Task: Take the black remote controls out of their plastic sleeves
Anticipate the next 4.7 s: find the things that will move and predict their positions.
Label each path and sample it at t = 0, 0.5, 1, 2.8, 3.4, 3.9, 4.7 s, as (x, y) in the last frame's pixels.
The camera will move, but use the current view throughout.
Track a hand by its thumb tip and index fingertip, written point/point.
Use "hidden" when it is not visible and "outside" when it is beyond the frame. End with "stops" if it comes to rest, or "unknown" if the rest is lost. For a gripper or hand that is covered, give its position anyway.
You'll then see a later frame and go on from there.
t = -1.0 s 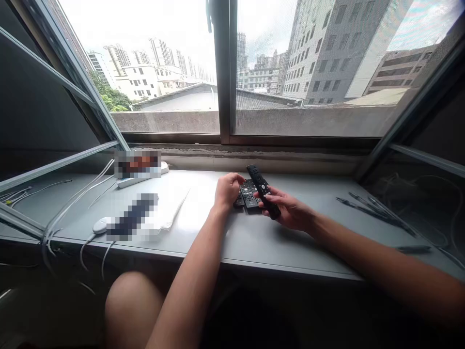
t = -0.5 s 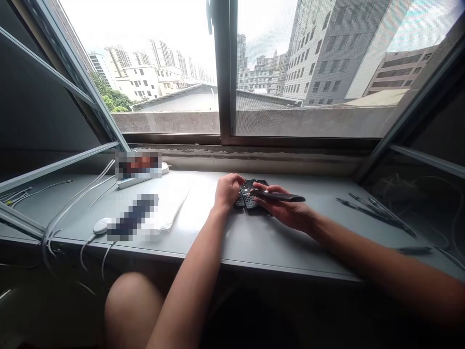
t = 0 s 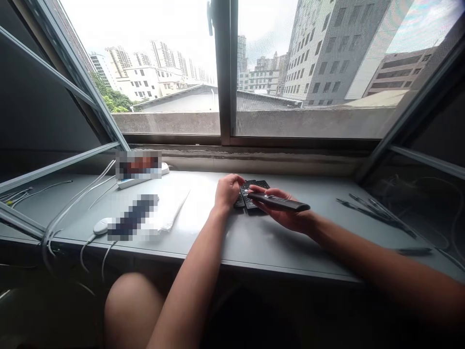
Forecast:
black remote control: (278, 202) (275, 189) (259, 192) hidden (227, 194) (231, 195) (236, 195)
right hand: (284, 207)/(269, 194) (267, 200)/(258, 194) (263, 201)/(254, 198) (261, 208)/(251, 206) (262, 207)/(257, 202) (258, 213)/(255, 195) (256, 212)/(250, 197)

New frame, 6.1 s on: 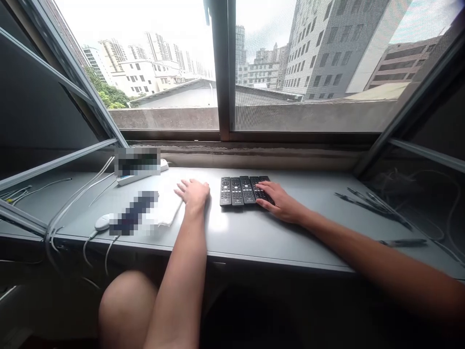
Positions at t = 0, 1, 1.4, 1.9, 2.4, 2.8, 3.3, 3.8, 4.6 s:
clear plastic sleeve: (174, 197) (174, 197) (174, 197) (174, 197) (177, 194) (223, 163) (256, 177) (237, 173) (239, 179)
left hand: (205, 183)/(191, 182) (203, 180)/(187, 177) (206, 182)/(193, 179) (207, 185)/(191, 186) (205, 179)/(189, 172) (225, 169)/(211, 149) (255, 178)/(259, 170) (219, 163)/(219, 155) (241, 171)/(248, 174)
right hand: (259, 201)/(254, 186) (259, 200)/(254, 186) (259, 200)/(254, 187) (259, 199)/(254, 187) (259, 199)/(254, 186) (259, 199)/(253, 185) (259, 208)/(250, 202) (259, 202)/(257, 202) (268, 190)/(259, 184)

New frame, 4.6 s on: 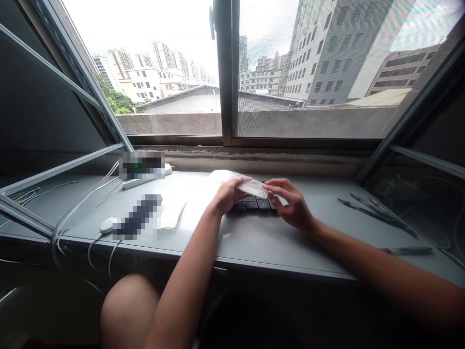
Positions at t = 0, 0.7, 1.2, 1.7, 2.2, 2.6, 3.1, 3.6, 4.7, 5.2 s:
left hand: (244, 176)/(250, 179) (244, 176)/(244, 174) (246, 178)/(246, 176) (250, 181)/(249, 179) (249, 182)/(249, 181) (241, 172)/(246, 177) (227, 169)/(237, 170) (213, 170)/(224, 167) (206, 177)/(217, 172) (207, 177)/(217, 171)
right hand: (271, 195)/(261, 188) (265, 203)/(261, 182) (268, 202)/(255, 195) (267, 203)/(256, 192) (269, 201)/(257, 190) (266, 204)/(254, 195) (261, 211)/(251, 197) (260, 216)/(253, 193) (262, 213)/(252, 193) (262, 212)/(252, 192)

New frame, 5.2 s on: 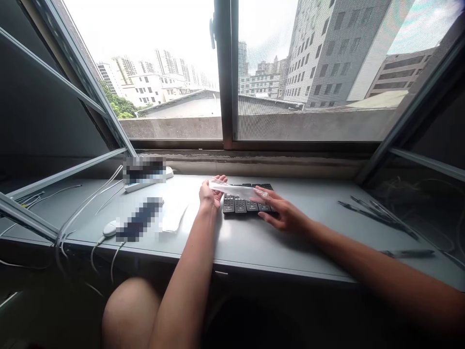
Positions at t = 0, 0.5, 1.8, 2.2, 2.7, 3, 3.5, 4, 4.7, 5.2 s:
clear plastic sleeve: (237, 191) (235, 192) (227, 182) (228, 181) (220, 181) (221, 181) (222, 183) stops
left hand: (208, 181)/(218, 174) (204, 182)/(214, 175) (230, 173)/(228, 170) (235, 173)/(235, 171) (212, 169)/(217, 168) (214, 168)/(219, 169) (217, 169)/(220, 171) stops
right hand: (262, 215)/(252, 195) (263, 213)/(251, 199) (251, 211)/(242, 190) (250, 214)/(241, 194) (269, 193)/(268, 183) (269, 192)/(275, 183) (271, 181)/(272, 183) (267, 189)/(259, 188) (269, 184)/(261, 184) (270, 183)/(262, 184)

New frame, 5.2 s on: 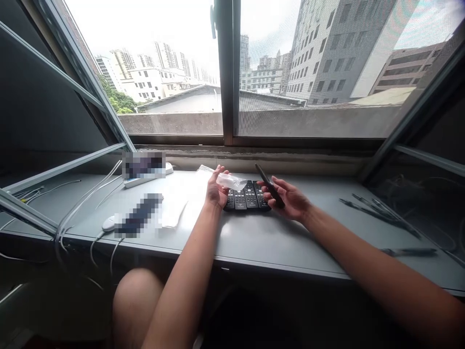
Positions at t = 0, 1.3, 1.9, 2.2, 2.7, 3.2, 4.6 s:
right hand: (271, 179)/(262, 181) (270, 181)/(262, 183) (270, 181)/(260, 182) (270, 182)/(259, 182) (269, 184)/(259, 186) (265, 193)/(261, 185) (267, 184)/(258, 183)

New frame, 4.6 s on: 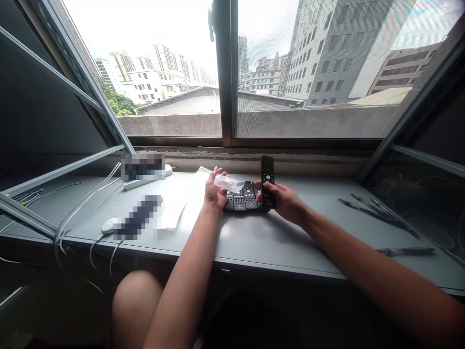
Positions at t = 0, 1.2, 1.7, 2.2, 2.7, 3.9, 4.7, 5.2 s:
black remote control: (268, 181) (265, 191) (262, 184) (269, 188) (258, 186) (241, 187) (246, 176) (248, 174)
clear plastic sleeve: (222, 180) (222, 180) (222, 180) (221, 181) (220, 179) (213, 167) (229, 157) (236, 162)
left hand: (217, 168)/(220, 168) (216, 167)/(220, 169) (217, 168)/(220, 170) (216, 167)/(219, 170) (205, 171)/(208, 173) (235, 170)/(229, 163) (243, 174)/(238, 180) (252, 183)/(247, 188)
right hand: (265, 185)/(257, 184) (266, 185)/(260, 185) (263, 193)/(260, 184) (263, 193)/(263, 185) (262, 188)/(256, 188) (255, 200)/(255, 209) (259, 192)/(259, 200) (260, 190)/(259, 198)

